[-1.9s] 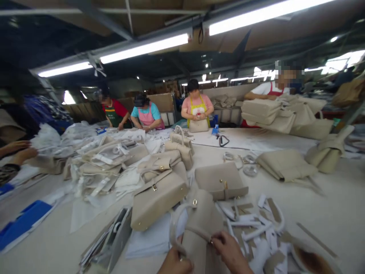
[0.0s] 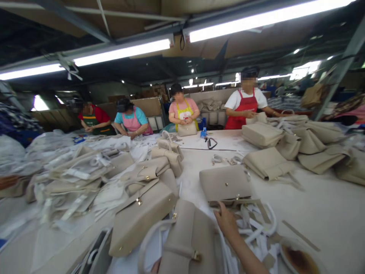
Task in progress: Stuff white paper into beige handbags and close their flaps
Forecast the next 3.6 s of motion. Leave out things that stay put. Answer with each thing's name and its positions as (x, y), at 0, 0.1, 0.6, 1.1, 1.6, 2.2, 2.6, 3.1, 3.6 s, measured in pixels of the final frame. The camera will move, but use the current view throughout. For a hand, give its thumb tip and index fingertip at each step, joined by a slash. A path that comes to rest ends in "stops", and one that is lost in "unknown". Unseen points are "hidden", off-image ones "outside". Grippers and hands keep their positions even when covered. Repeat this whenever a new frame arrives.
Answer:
beige handbag: (188, 242) (187, 252) outside outside outside outside (186, 270) (187, 266) (187, 262)
right hand: (217, 211)/(216, 205) (210, 220)/(208, 217) (201, 267)/(201, 262) (174, 225)/(170, 224) (179, 251)/(180, 254) outside outside unknown

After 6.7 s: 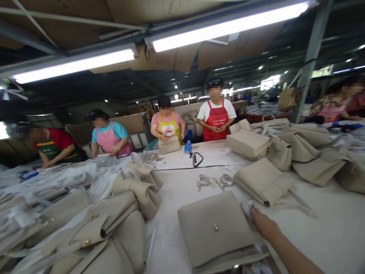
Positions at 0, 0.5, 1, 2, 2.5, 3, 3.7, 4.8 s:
coiled strap in white wrapping: (248, 208) outside outside hidden hidden hidden hidden hidden

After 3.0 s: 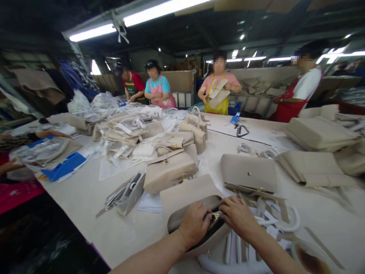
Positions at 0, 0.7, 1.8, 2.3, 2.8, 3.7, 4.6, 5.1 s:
beige handbag: (195, 217) (197, 219) (200, 229) (194, 218) (199, 227) (191, 220) (194, 221) (198, 219)
left hand: (211, 217)/(212, 216) (217, 220)/(217, 221) (163, 223)/(157, 233) (170, 218)/(171, 208) (165, 244)/(177, 242) (177, 213)/(186, 206) (181, 221)/(188, 199) unknown
right hand: (222, 214)/(220, 212) (227, 219)/(218, 218) (225, 217)/(222, 216) (207, 237)/(211, 234) unknown

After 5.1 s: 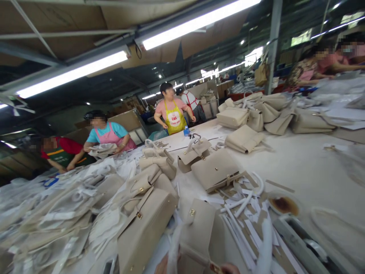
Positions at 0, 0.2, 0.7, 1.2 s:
beige handbag: (199, 255) (199, 253) (193, 260) (191, 260)

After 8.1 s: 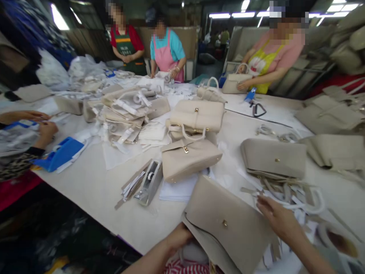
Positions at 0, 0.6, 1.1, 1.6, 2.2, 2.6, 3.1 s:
beige handbag: (225, 226) (234, 231) (258, 253) (258, 221) (260, 202) (247, 201) (241, 198)
left hand: (202, 233)/(202, 221) (208, 234)/(206, 226) (221, 213)/(220, 207) (236, 176)/(236, 173) (287, 245)/(269, 227) (249, 209)/(244, 214) (251, 207)/(244, 214)
right hand: (258, 203)/(256, 198) (260, 213)/(269, 206) (272, 232)/(263, 209) (276, 248)/(259, 230) (258, 207)/(251, 207) (252, 202)/(250, 197) (251, 170)/(252, 160)

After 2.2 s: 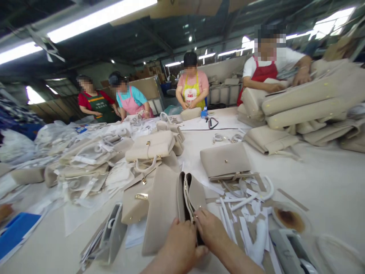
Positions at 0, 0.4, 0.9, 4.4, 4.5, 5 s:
beige handbag: (177, 212) (175, 215) (176, 213) (186, 202) (182, 208) (169, 219)
coiled strap in white wrapping: (237, 138) (237, 138) (237, 138) (220, 156) (204, 171) (179, 193)
left hand: (206, 245)/(199, 233) (190, 222)/(192, 228) (189, 219)/(191, 228) (193, 199)/(195, 208) (192, 200)/(194, 208) (191, 213)/(194, 209)
right hand: (197, 215)/(195, 219) (188, 213)/(188, 209) (190, 182)/(192, 172) (226, 156)/(223, 159) (213, 173)/(210, 173) (185, 190)/(187, 189)

